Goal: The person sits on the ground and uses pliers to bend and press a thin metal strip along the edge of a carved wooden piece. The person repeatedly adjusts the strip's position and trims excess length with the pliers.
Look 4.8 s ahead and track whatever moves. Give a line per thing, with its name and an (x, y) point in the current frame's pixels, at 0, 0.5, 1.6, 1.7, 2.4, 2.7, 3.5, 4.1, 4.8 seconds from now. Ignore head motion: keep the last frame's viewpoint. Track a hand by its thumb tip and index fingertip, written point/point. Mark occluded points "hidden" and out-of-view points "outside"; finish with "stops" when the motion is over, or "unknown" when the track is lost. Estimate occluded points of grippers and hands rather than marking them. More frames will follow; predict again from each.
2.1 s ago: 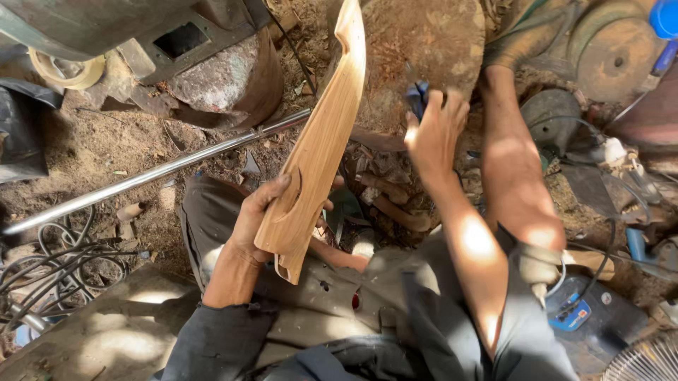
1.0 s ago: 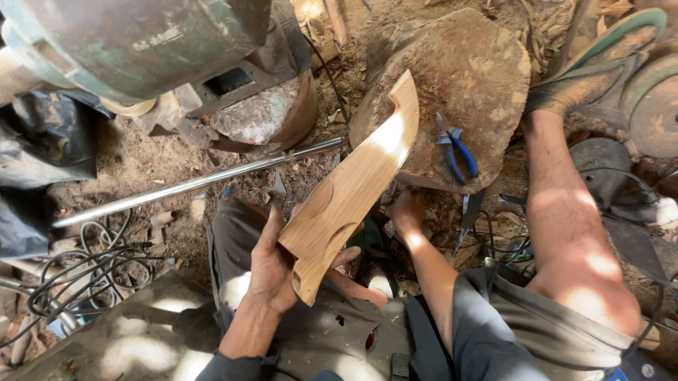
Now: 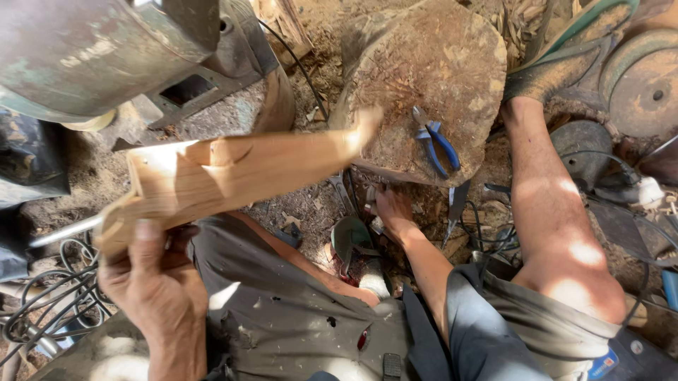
carved wooden sheath: (238, 175) (260, 292) outside outside outside outside outside outside outside
left hand: (150, 233)/(137, 217) (193, 171)/(211, 162) outside outside outside outside outside outside outside
right hand: (381, 190)/(384, 207) (382, 236)/(377, 230) outside outside outside outside outside outside outside

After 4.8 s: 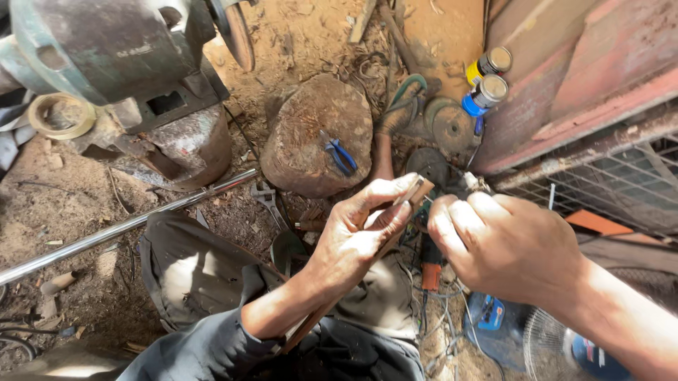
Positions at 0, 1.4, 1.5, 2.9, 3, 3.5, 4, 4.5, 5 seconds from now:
carved wooden sheath: (355, 284) (424, 204) (422, 178) (300, 108) (304, 109) (336, 91) (354, 85) (362, 97) (305, 93)
blue-handled pliers: (338, 152) (338, 152) (338, 152) (348, 176) (346, 179) (345, 200) (339, 205) (332, 215) (362, 199)
thin metal wire strip: (429, 199) hidden hidden (328, 128) (329, 128) (286, 141) (305, 161) (290, 168) hidden
left hand: (403, 208)/(415, 182) (442, 223)/(438, 188) (437, 191)/(426, 153) (271, 108)/(303, 112) (275, 111)/(309, 114) (280, 104)/(329, 102) (293, 101)/(344, 104) (296, 106)/(345, 114) (312, 134)/(298, 113)
right hand: (449, 223)/(449, 212) (480, 213)/(477, 195) (495, 167)/(479, 157) (341, 191)/(349, 189) (341, 195)/(348, 183) (368, 203)/(352, 226) (360, 206)/(331, 216) (354, 217)/(342, 239) (371, 200)/(360, 216)

